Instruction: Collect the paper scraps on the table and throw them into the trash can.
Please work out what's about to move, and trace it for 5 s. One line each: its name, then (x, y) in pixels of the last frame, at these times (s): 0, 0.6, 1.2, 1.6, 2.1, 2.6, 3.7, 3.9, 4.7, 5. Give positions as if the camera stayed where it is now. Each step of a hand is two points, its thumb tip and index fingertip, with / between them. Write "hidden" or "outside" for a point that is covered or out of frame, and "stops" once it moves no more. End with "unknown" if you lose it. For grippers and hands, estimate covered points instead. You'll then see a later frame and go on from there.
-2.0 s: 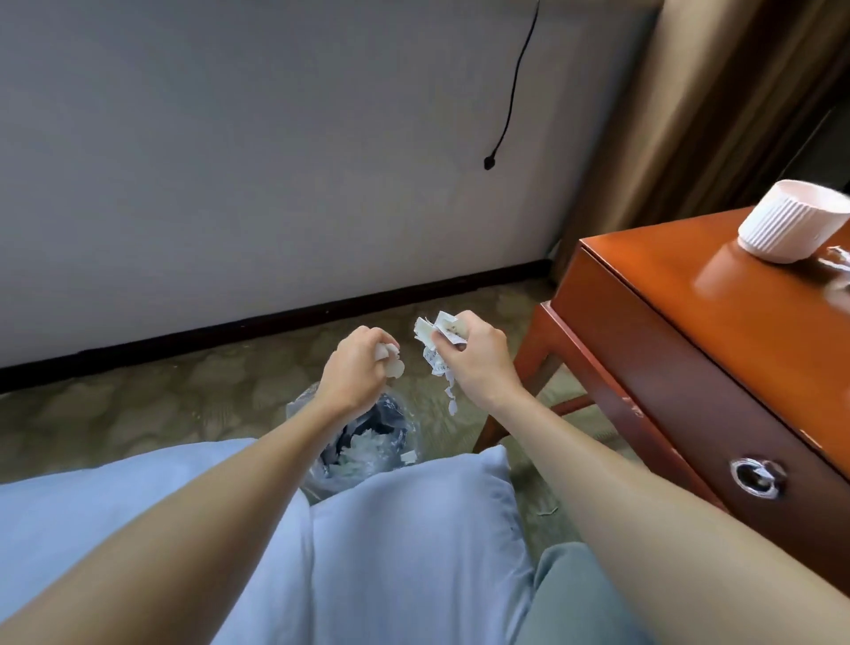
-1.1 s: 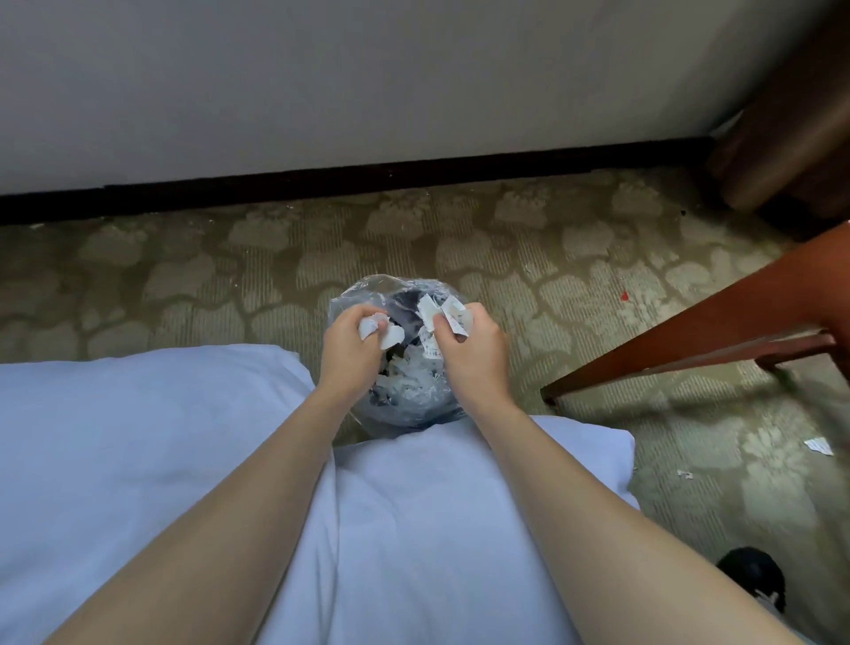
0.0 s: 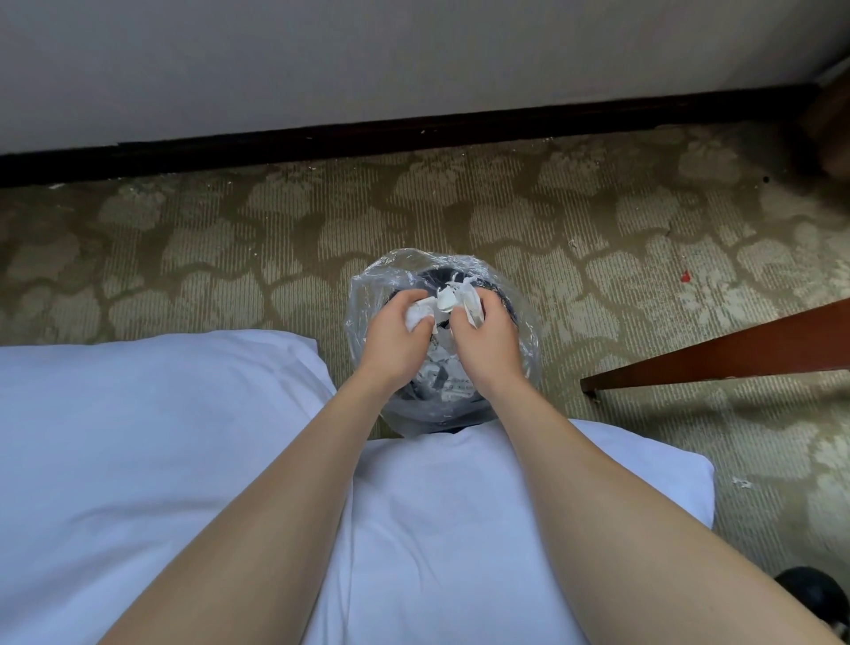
left hand: (427, 315)/(424, 291) (430, 322)/(424, 298) (435, 329)/(445, 303) (472, 352)/(492, 314) (500, 334)/(506, 339) (470, 321)/(467, 287) outside unknown
right hand: (456, 310)/(454, 298) (455, 314)/(453, 300) (488, 342)/(474, 317) (505, 282)/(487, 265) (531, 264)/(507, 247) (542, 267)/(519, 259) unknown

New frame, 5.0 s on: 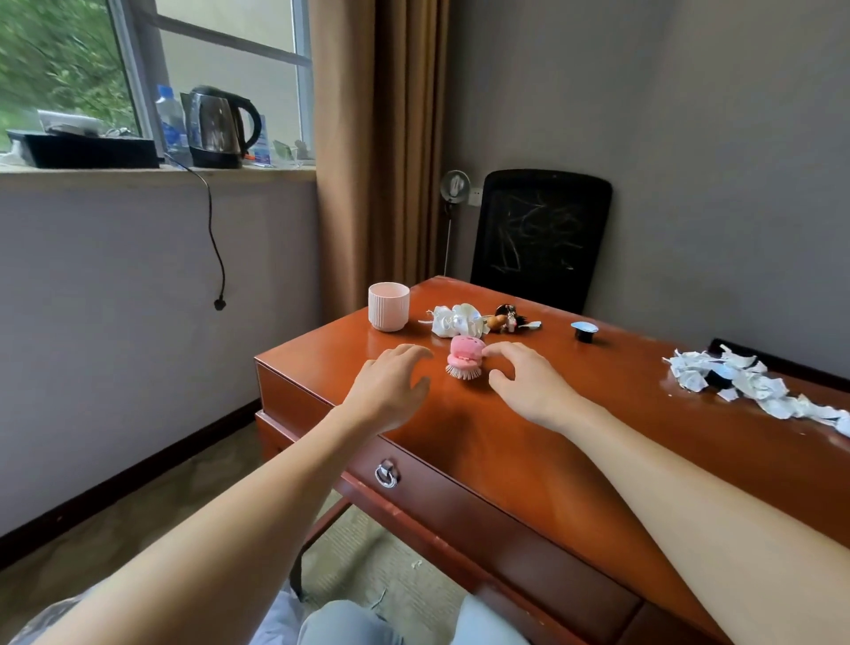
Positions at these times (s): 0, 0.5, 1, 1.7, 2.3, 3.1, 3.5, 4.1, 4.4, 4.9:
small white paper piece: (533, 324) (533, 324) (533, 324) (533, 324) (534, 323) (495, 337) (496, 336) (494, 336) (496, 340) (503, 348)
left hand: (428, 375)/(433, 350) (432, 346)/(438, 325) (447, 330)/(452, 312) (453, 334)/(448, 327) (453, 334)/(453, 324) (452, 332)/(451, 321) (451, 332)/(451, 320) (452, 332)/(454, 320) (452, 332)/(454, 320) (454, 334)/(456, 305)
right hand: (491, 370)/(481, 349) (492, 348)/(484, 332) (494, 334)/(485, 315) (504, 331)/(506, 312) (504, 334)/(522, 317) (487, 329)/(485, 309) (488, 325)/(489, 305) (487, 329)/(484, 313) (489, 332)/(486, 323) (490, 334)/(493, 327)

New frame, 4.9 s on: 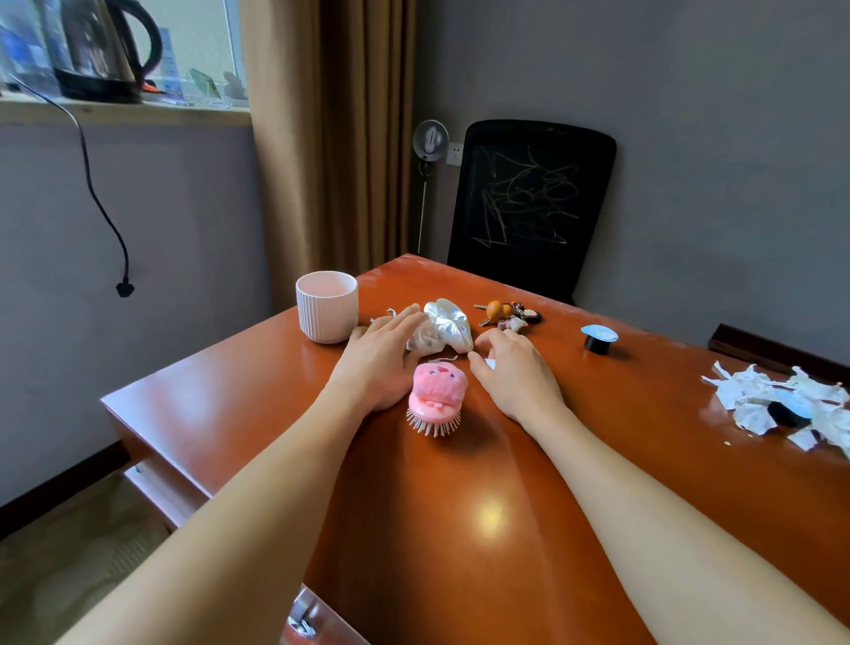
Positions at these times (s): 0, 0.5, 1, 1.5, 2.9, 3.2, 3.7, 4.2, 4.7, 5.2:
thin white paper scrap: (392, 313) (396, 312) (396, 341) (392, 356) outside outside outside outside hidden hidden
narrow twisted paper strip: (445, 358) (445, 358) (456, 368) (470, 381) outside outside outside outside hidden hidden
left hand: (422, 350)/(424, 307) (417, 347)/(400, 305) (394, 348)/(402, 326) (369, 371)/(389, 346) outside outside outside outside outside outside
right hand: (474, 350)/(478, 338) (459, 354)/(453, 339) (463, 359)/(462, 355) (487, 370)/(490, 377) outside outside outside outside outside outside

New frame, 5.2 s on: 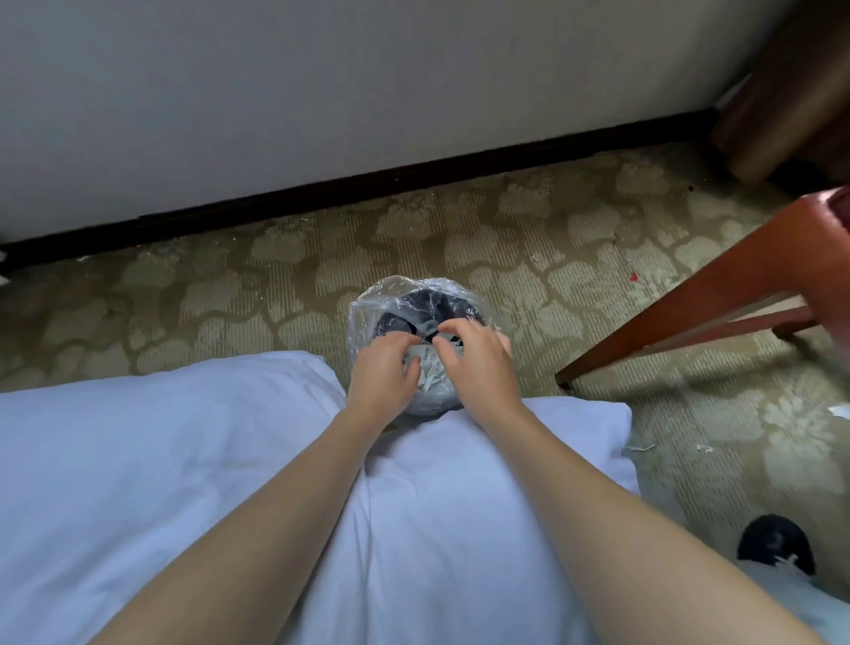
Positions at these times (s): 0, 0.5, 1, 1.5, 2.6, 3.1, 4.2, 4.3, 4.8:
left hand: (417, 354)/(422, 339) (466, 384)/(474, 357) outside unknown
right hand: (438, 336)/(440, 327) (526, 377)/(527, 346) outside unknown

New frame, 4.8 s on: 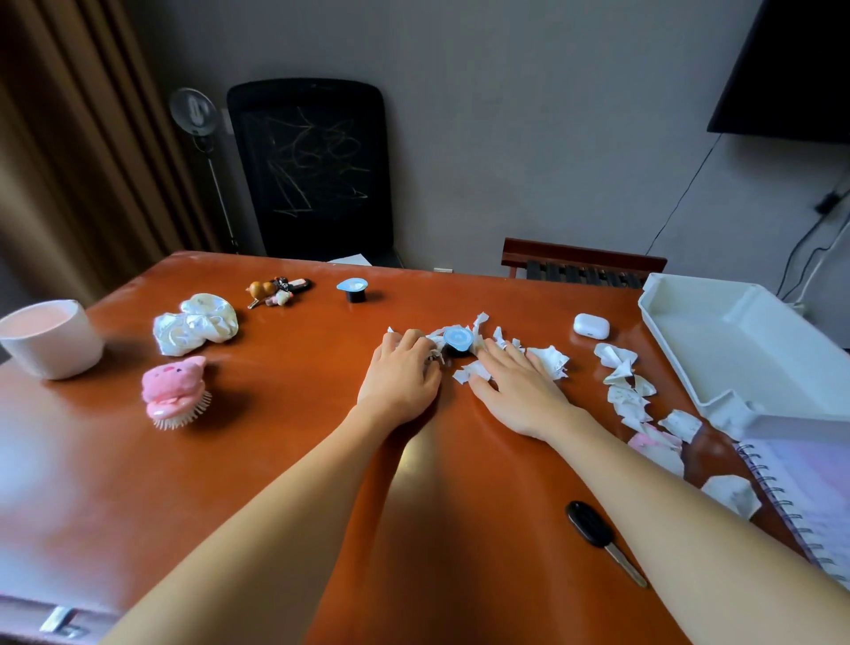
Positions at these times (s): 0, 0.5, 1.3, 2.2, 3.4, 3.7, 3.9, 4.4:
small bunch of white paper shreds: (433, 346) (408, 376) (408, 379) (400, 382) (407, 385) (407, 387) (409, 384) (396, 402)
bunch of crumpled white paper scraps: (515, 358) (505, 388) (482, 380) (488, 378) (488, 387) (490, 382) (495, 381) (496, 376)
black capsule with light blue lid: (458, 340) (448, 378) stops
left hand: (432, 361)/(429, 350) (403, 388)/(391, 386) (407, 381)/(403, 374) (391, 386)/(388, 380) (398, 387)/(394, 381) (397, 391)/(402, 391) (404, 389)/(405, 389) (404, 403)/(390, 417)
right hand: (474, 372)/(476, 344) (465, 404)/(465, 371) (467, 384)/(463, 360) (490, 382)/(495, 357) (494, 387)/(503, 385) stops

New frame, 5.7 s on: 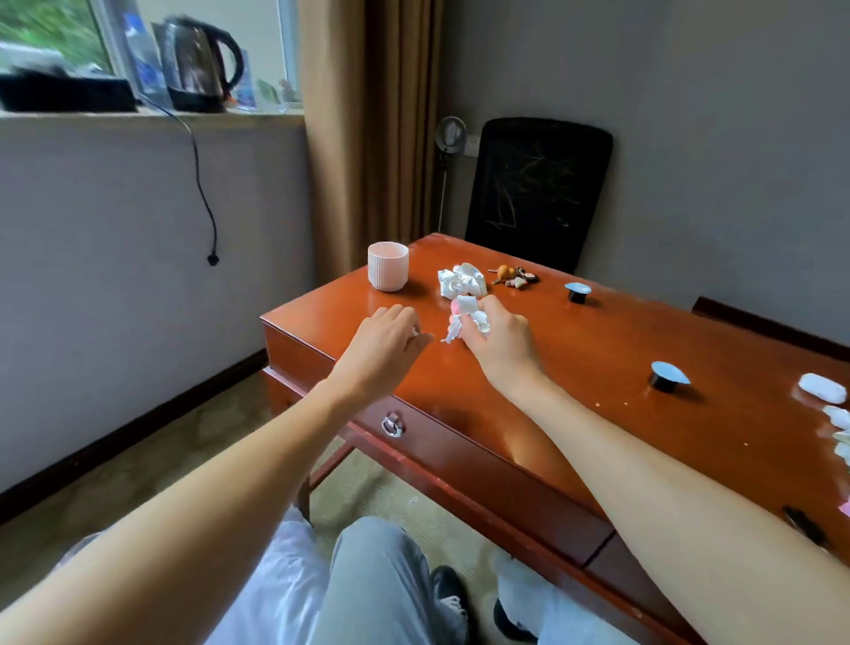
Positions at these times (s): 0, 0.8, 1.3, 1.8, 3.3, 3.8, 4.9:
small bunch of white paper shreds: (417, 331) (187, 444) (64, 504) (70, 562) hidden hidden hidden
bunch of crumpled white paper scraps: (466, 318) (175, 380) (121, 468) (125, 521) (130, 557) hidden hidden
left hand: (429, 332)/(415, 340) (138, 409)/(120, 426) (74, 495)/(71, 511) (82, 551)/(82, 565) (99, 549)/(107, 546) (101, 551)/(108, 548) (159, 489)/(165, 474)
right hand: (464, 318)/(473, 318) (177, 381)/(188, 384) (118, 470)/(130, 472) (126, 520)/(137, 525) (130, 518)/(126, 520) (127, 521)/(135, 517) (207, 470)/(212, 437)

